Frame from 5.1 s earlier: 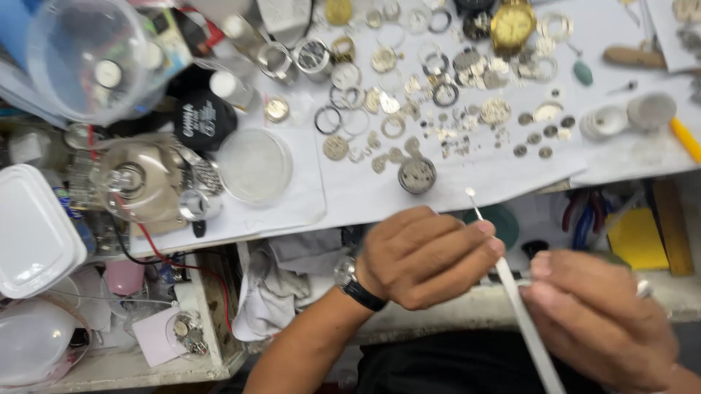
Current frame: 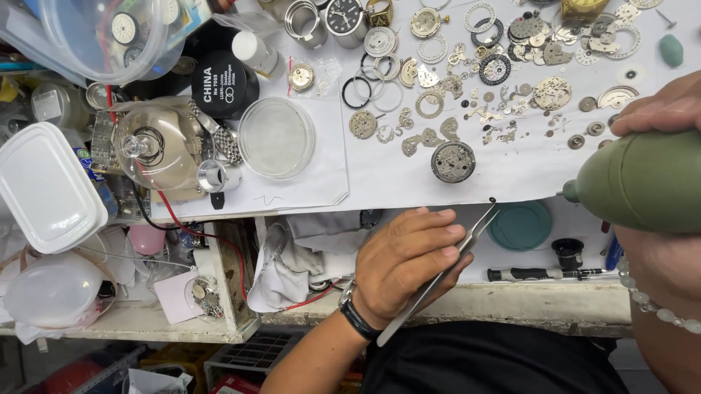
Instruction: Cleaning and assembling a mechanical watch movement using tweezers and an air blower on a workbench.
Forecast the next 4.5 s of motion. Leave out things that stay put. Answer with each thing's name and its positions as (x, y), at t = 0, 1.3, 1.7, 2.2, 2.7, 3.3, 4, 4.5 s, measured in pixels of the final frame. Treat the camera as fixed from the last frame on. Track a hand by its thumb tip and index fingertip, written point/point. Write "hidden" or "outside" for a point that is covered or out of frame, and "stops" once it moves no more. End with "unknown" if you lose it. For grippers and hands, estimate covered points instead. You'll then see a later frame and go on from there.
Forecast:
steel tweezers: (436, 278) (441, 283) (440, 279) (441, 282) (475, 288) (436, 252) (441, 248) (464, 276)
green rubber air blower: (646, 182) (660, 197) (666, 200) (670, 205) (657, 231) (699, 248) (650, 242) (629, 267)
tiny watch wheel: (493, 200) (492, 201) (491, 201) (494, 202) (513, 210) (538, 222) (533, 229) (536, 179)
left hand: (470, 259)/(452, 256) (469, 254)/(456, 257) (466, 248)/(455, 246) (465, 251)/(462, 250) (497, 278)/(489, 286) (474, 249)/(463, 240) (467, 243)/(462, 246) (500, 234)/(496, 234)
right hand: outside/(652, 127) outside/(647, 134) outside/(648, 148) outside/(643, 173) outside/(646, 203) (616, 242)/(643, 227) (594, 234)/(596, 217) (570, 264)/(594, 245)

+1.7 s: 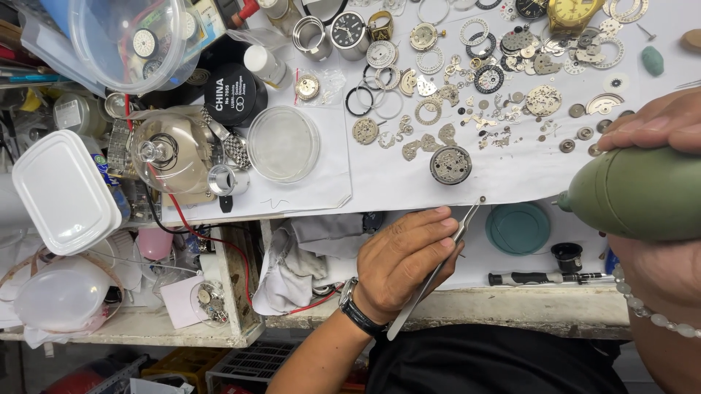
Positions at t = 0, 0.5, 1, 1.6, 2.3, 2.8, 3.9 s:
steel tweezers: (435, 274) (436, 276) (467, 280) (431, 248) (437, 246) (456, 268) (478, 242)
green rubber air blower: (641, 194) (642, 197) (627, 219) (672, 238) (632, 236) (620, 267) (625, 276)
tiny watch wheel: (482, 199) (485, 199) (503, 207) (526, 218) (523, 226) (521, 175) (529, 154)
left hand: (460, 244)/(448, 241) (459, 247)/(455, 245) (488, 270)/(481, 278) (467, 244)/(457, 236) (462, 240)/(457, 244) (490, 228)/(485, 227) (494, 207)/(502, 204)
right hand: (692, 174)/(624, 147) outside/(618, 168) outside/(617, 194) (598, 234)/(621, 218) (580, 229)/(582, 213) (564, 264)/(586, 245) (632, 252)/(643, 222)

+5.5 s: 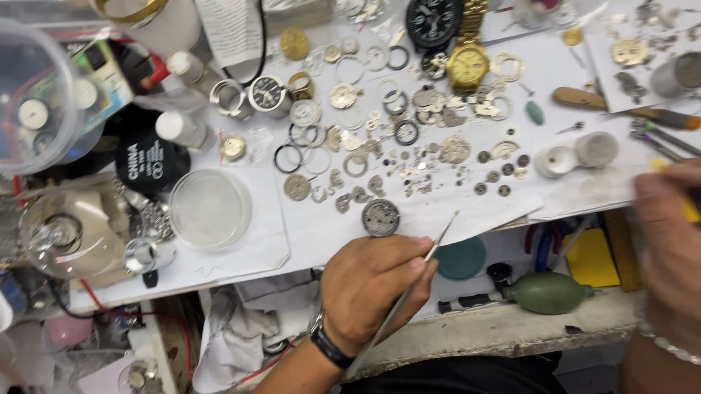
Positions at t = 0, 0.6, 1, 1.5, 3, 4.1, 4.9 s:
steel tweezers: (403, 299) (412, 284) (407, 284) (403, 291) (402, 292) (403, 293) (428, 384)
yellow-handled oiler: (670, 181) (700, 144) (647, 147) (640, 164) (499, 240) (624, 253) hidden
tiny watch wheel: (457, 212) (463, 207) (458, 206) (459, 209) (454, 211) (456, 212) (414, 263)
left hand: (435, 267)/(422, 266) (440, 261)/(425, 259) (438, 258)/(423, 258) (436, 258)/(421, 260) (435, 257)/(418, 262) (437, 258)/(422, 261) (434, 344)/(432, 334)
right hand: (629, 180)/(652, 172) (595, 161)/(605, 154) (585, 159)/(598, 150) (586, 157)/(598, 148) (489, 215)/(498, 207) (571, 213)/(581, 204) unknown

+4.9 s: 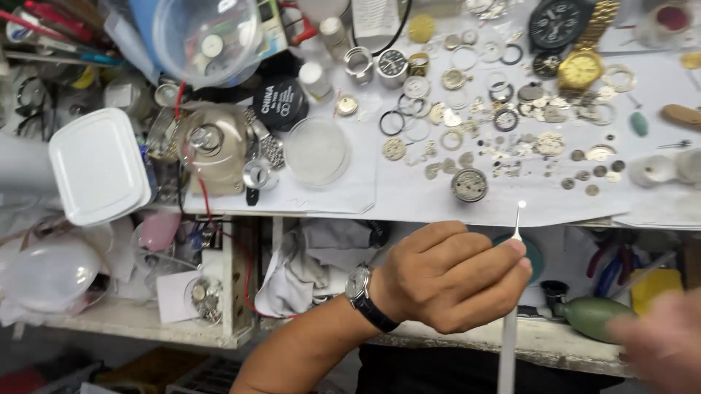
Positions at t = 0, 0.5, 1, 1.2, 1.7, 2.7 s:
steel tweezers: (512, 306) (529, 296) (554, 280) (546, 265) (531, 261) (533, 260)
tiny watch wheel: (521, 204) (485, 203) (487, 193) (487, 190) (471, 191) (471, 190)
left hand: (527, 272)/(522, 269) (534, 273)/(542, 258) (520, 230)/(517, 192) (500, 209)/(451, 130) (484, 201)/(444, 127) (488, 193)/(455, 129)

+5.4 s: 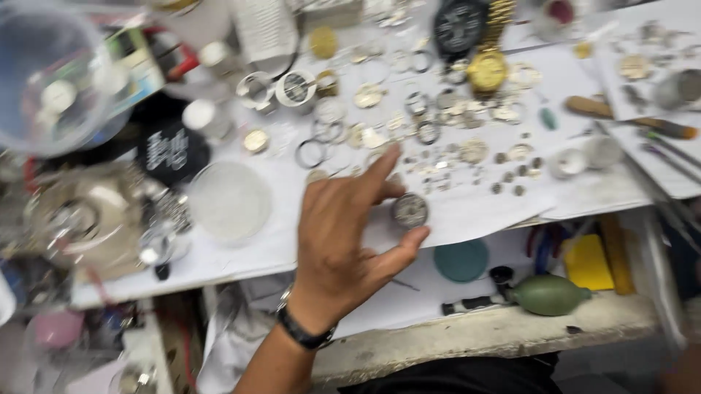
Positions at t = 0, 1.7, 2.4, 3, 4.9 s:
steel tweezers: (655, 206) hidden hidden hidden (651, 235)
yellow-handled oiler: hidden (560, 217) (462, 231) (459, 231) (625, 171)
left hand: (428, 221)/(388, 158) (422, 223)/(377, 166) (417, 220)/(378, 166) stops
right hand: (677, 181)/(689, 173) (558, 227)/(551, 207) (448, 226)/(461, 219) (445, 226)/(457, 218) (638, 178)/(640, 164)

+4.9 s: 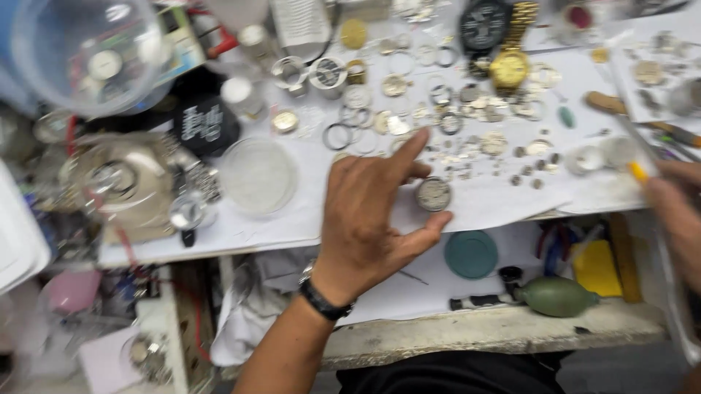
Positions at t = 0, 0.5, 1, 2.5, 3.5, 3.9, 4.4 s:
steel tweezers: (663, 235) (627, 231) (584, 226) (517, 250) (564, 272) (552, 266) (555, 273)
small flat metal watch plate: hidden hidden hidden (466, 162) (489, 182) stops
left hand: (450, 206)/(418, 139) (455, 205)/(423, 130) (445, 206)/(428, 132) (438, 202)/(427, 136) (446, 199)/(430, 136) stops

